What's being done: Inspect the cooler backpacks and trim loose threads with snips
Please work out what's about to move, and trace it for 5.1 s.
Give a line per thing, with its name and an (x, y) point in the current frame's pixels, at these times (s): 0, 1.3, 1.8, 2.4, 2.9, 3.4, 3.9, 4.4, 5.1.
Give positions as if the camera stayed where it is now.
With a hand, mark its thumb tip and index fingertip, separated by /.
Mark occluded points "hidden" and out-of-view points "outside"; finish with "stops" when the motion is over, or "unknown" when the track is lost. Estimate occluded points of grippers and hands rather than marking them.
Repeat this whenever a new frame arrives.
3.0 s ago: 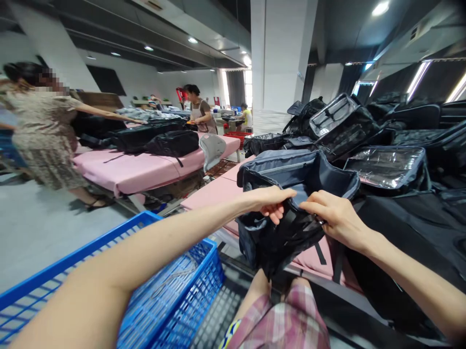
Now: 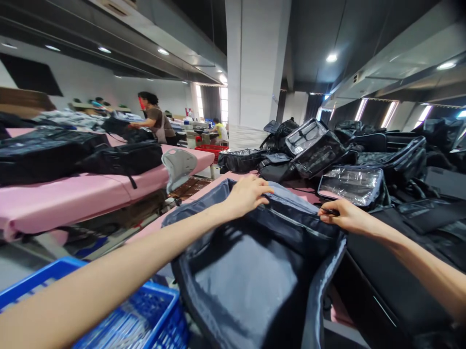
small black thread snips: (329, 212) (298, 196) (285, 199) (282, 201) (276, 199) (278, 197) (285, 203) (287, 202) (281, 199)
left hand: (267, 200)/(272, 195) (271, 220)/(270, 220) (269, 218)/(269, 216) (266, 194)/(266, 193) (266, 193)/(263, 199) stops
right hand: (321, 221)/(325, 224) (293, 205)/(292, 193) (287, 197)/(291, 202) (288, 200)/(291, 203) (285, 196)/(287, 200) (282, 198)/(281, 195) (295, 201)/(295, 207) (295, 200)/(297, 203) (286, 199)/(289, 200)

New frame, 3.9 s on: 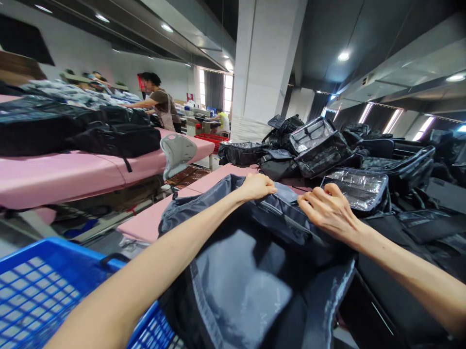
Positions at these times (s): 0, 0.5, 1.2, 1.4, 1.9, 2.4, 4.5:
black cooler backpack with gray lining: (256, 262) (257, 262) (258, 263) (259, 263) (257, 263) (259, 262) (258, 278)
small black thread snips: (296, 203) (298, 202) (291, 198) (294, 198) (293, 198) (293, 201) (324, 222)
left hand: (275, 189)/(269, 196) (275, 189)/(269, 195) (275, 189)/(270, 196) (276, 190)/(270, 196) (275, 189)/(269, 196) (271, 179)/(272, 185) unknown
right hand: (308, 202)/(306, 208) (307, 200)/(308, 204) (296, 199)/(299, 199) (298, 198)/(298, 199) (300, 200)/(298, 197) (299, 201)/(297, 200) (313, 221)/(315, 214)

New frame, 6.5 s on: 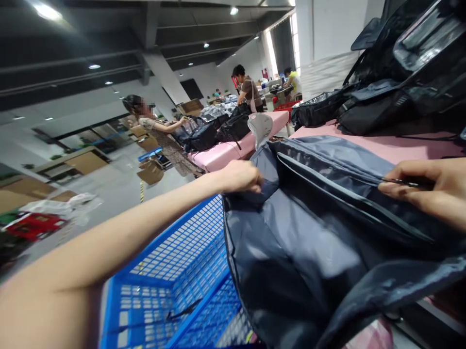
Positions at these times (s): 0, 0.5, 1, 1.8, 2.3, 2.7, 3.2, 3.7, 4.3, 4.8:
black cooler backpack with gray lining: (320, 242) (320, 247) (314, 257) (292, 231) (298, 231) (295, 230) (293, 236) (295, 241) (296, 243) (296, 245)
small black thread snips: hidden hidden (429, 225) (354, 265) (360, 264) (323, 188) (302, 194) (310, 197) (338, 227) (340, 217)
left hand: (259, 189)/(262, 184) (263, 214)/(263, 215) (316, 229)/(330, 227) (289, 191)/(304, 192) (295, 197)/(293, 184) (280, 193)/(291, 196) (277, 192)/(292, 201) (301, 209)/(298, 224) (307, 210)/(314, 210) (301, 211)/(311, 216)

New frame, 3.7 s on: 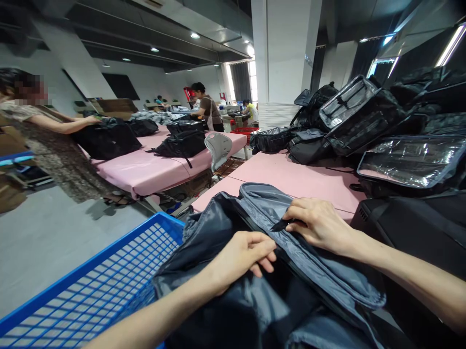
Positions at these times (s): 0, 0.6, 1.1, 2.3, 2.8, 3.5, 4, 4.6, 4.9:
black cooler backpack with gray lining: (271, 276) (273, 279) (273, 281) (270, 281) (267, 280) (266, 278) (266, 277) (265, 280) (259, 275)
small black thread snips: (280, 226) (307, 253) (308, 243) (310, 240) (305, 253) (284, 235) (287, 234) stops
left hand: (275, 240)/(272, 256) (281, 241)/(286, 240) (275, 242)/(284, 246) (284, 248)/(289, 245) (275, 241)/(284, 244) (268, 232)/(271, 239) (266, 237)/(272, 239) (264, 237)/(266, 240) (267, 215)/(265, 214)
right hand: (288, 223)/(286, 221) (317, 249)/(312, 248) (318, 245)/(311, 240) (324, 239)/(317, 235) (313, 247)/(313, 249) (294, 234)/(294, 234) (298, 233)/(295, 232) stops

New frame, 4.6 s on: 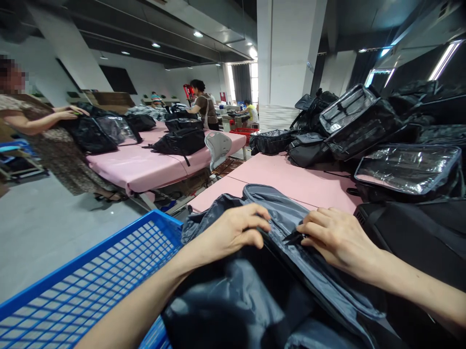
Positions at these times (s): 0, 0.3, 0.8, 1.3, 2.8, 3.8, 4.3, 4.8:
black cooler backpack with gray lining: (271, 278) (264, 274) (254, 272) (252, 274) (257, 277) (260, 276) (267, 271) (269, 263)
small black thread snips: (293, 238) (292, 235) (287, 219) (289, 226) (290, 238) (321, 238) (342, 256) (328, 238)
left hand: (271, 236)/(271, 240) (271, 215)/(269, 214) (273, 203)/(268, 208) (273, 204)/(267, 209) (275, 241)/(276, 242) (295, 233)/(297, 230) (297, 224)/(297, 223) (300, 222)/(299, 222)
right hand: (302, 234)/(301, 235) (304, 236)/(300, 233) (303, 218)/(295, 214) (307, 228)/(297, 224) (304, 241)/(299, 238) (338, 241)/(332, 236) (357, 256)/(351, 256) (345, 238)/(338, 235)

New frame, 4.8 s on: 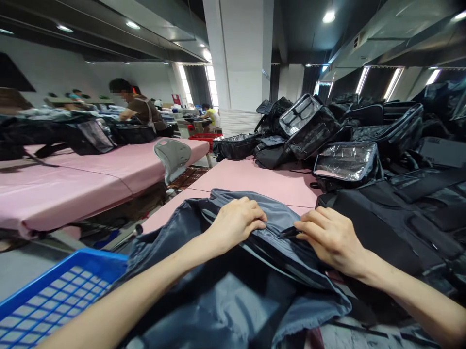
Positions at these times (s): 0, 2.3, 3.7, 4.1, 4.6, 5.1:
black cooler backpack with gray lining: (234, 274) (254, 215) (251, 226) (247, 225) stops
small black thread snips: (289, 233) (270, 231) (274, 188) (266, 196) (254, 195) (252, 196)
left hand: (265, 224)/(265, 223) (226, 167)/(227, 176) (233, 192)/(229, 200) stops
right hand: (302, 230)/(297, 228) (275, 216)/(260, 203) (268, 196)/(268, 182) (274, 195)/(273, 193) (267, 192)/(260, 193) (258, 193)/(259, 193)

